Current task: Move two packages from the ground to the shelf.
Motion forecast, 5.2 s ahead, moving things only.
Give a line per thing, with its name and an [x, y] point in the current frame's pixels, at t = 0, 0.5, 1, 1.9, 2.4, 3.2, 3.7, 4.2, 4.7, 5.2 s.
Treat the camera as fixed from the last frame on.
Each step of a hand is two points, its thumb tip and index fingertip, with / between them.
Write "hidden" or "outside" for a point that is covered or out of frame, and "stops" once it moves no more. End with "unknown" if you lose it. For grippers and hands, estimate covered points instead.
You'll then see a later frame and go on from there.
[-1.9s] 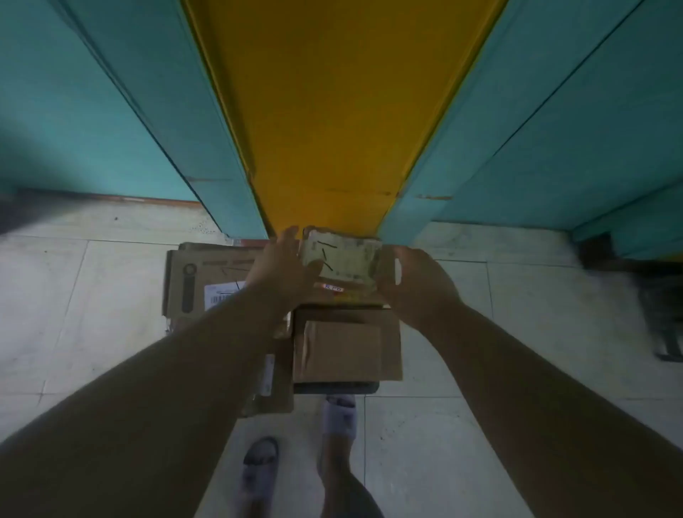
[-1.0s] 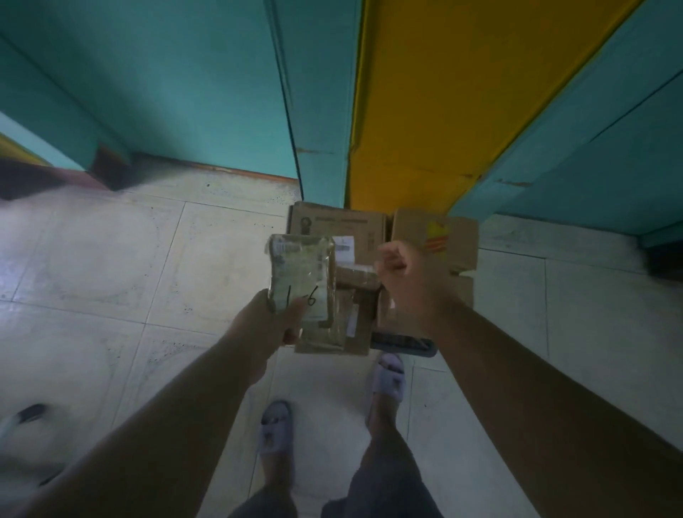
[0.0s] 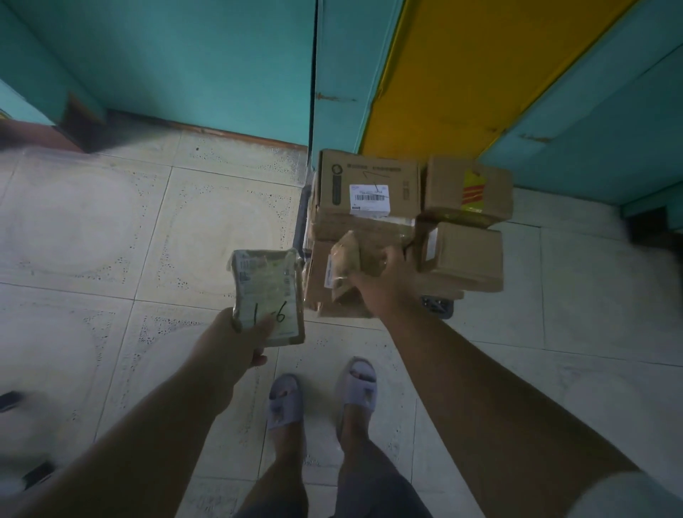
small tape-wrapped parcel with pale label marked 1-6: [268, 297] [386, 293] outside outside outside hidden hidden hidden hidden hidden
taped brown box with red-and-blue sticker: [357, 264] [568, 273] outside hidden hidden hidden hidden hidden hidden hidden
left hand: [273, 322]/[271, 319] [399, 355]/[383, 328] outside outside outside unknown
right hand: [349, 266]/[373, 252] outside unknown

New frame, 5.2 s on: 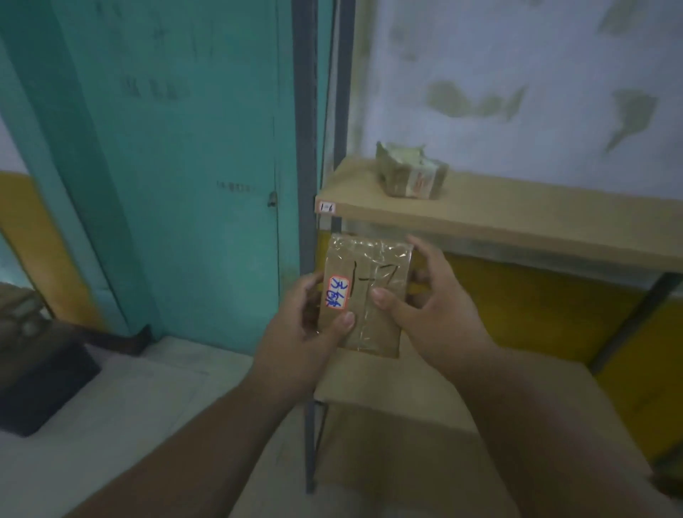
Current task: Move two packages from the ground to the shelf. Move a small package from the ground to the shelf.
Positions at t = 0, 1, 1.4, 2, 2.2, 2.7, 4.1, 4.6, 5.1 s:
taped brown box with red-and-blue sticker: [365, 295] [345, 367] [346, 370] [357, 365] stops
left hand: [353, 319]/[339, 279] [345, 380]/[328, 365] [340, 385]/[327, 373] [50, 481]/[38, 460] outside outside outside outside outside
right hand: [370, 295]/[402, 236] [350, 349]/[361, 335] [353, 356]/[363, 343] [66, 399]/[74, 356] outside outside outside outside outside

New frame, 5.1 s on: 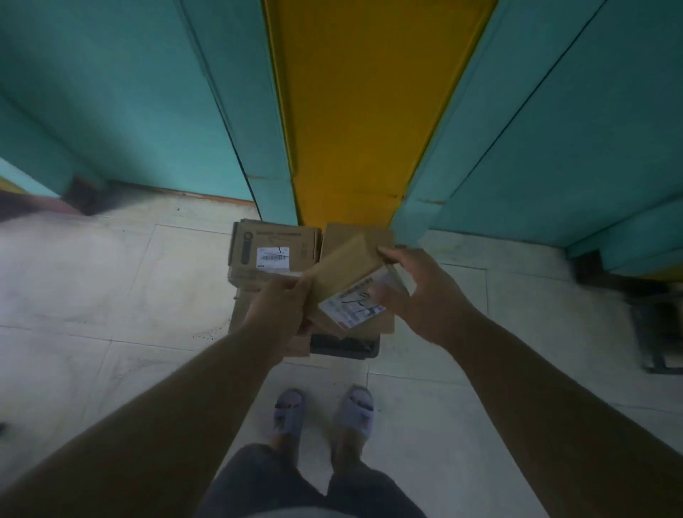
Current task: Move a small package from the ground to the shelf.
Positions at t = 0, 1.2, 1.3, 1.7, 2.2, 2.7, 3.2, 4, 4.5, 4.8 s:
small cardboard box with red-and-white label marked 1-6: [350, 288] outside outside outside hidden hidden hidden hidden hidden hidden
left hand: [307, 277]/[317, 293] outside outside outside unknown
right hand: [371, 285]/[377, 247] outside outside unknown

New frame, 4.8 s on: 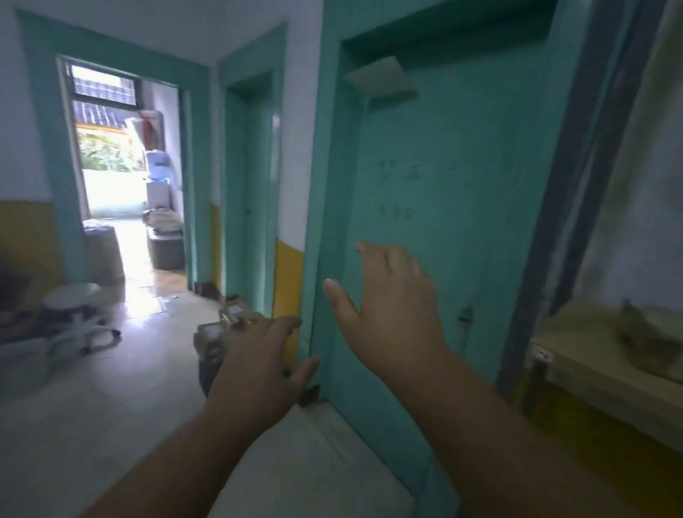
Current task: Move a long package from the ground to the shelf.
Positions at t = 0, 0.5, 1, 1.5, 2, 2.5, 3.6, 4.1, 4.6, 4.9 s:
long cardboard box with black printed logo: [237, 314] [237, 314] [237, 314] [237, 314] [237, 314] [237, 314] [226, 283] [228, 266] [207, 292] [235, 326]
left hand: [321, 360]/[303, 322] [210, 303]/[201, 284] [176, 279]/[168, 269] [200, 260]/[198, 255] [207, 261]/[209, 259] [222, 280]/[226, 281] [222, 272]/[225, 271] [221, 259]/[227, 256] [208, 282]/[222, 276] [239, 314]/[256, 312]
right hand: [333, 279]/[362, 254] [222, 252]/[245, 239] [184, 239]/[197, 231] [210, 234]/[221, 229] [217, 240]/[228, 239] [229, 261]/[240, 261] [227, 276]/[236, 275] [221, 259]/[229, 257] [188, 283]/[195, 280] [212, 319]/[219, 317]

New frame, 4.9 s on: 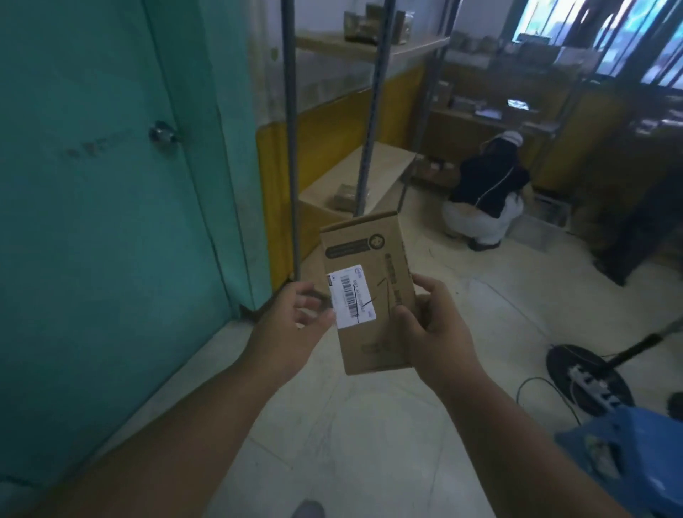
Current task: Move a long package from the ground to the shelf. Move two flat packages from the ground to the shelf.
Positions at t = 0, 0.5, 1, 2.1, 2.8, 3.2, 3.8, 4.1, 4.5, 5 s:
long cardboard box with black printed logo: [368, 294] [478, 203] [439, 155] [356, 189] [362, 185] stops
left hand: [333, 308]/[318, 281] [456, 203]/[445, 191] [427, 163]/[416, 157] [389, 184]/[375, 186] [429, 242]/[410, 249] [400, 343]/[381, 372] outside outside outside outside
right hand: [401, 306]/[407, 278] [501, 207]/[507, 191] [454, 155]/[455, 140] [368, 178]/[363, 175] [431, 198]/[410, 190] [386, 286]/[351, 275] outside outside outside outside

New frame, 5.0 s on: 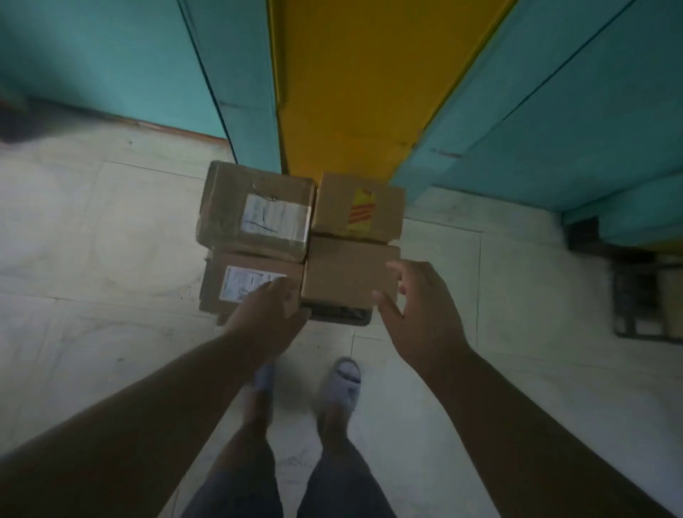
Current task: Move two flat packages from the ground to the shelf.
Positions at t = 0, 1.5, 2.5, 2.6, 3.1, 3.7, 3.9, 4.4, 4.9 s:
flat cardboard box marked 1-8 with small extra sticker: [350, 273] [95, 145] [156, 304] [162, 305] [144, 310] [270, 361] [555, 517] outside outside
flat cardboard box with shipping label marked 1-8: [250, 286] [250, 286] [254, 287] [258, 287] [237, 289] outside outside hidden hidden
left hand: [309, 309]/[299, 286] outside/[11, 294] [117, 329]/[122, 326] [124, 334]/[132, 331] [93, 342]/[103, 337] [101, 435]/[157, 426] outside outside outside
right hand: [378, 291]/[390, 263] [195, 218]/[235, 216] [253, 296]/[292, 303] [251, 300]/[290, 305] [254, 302]/[286, 288] outside outside unknown

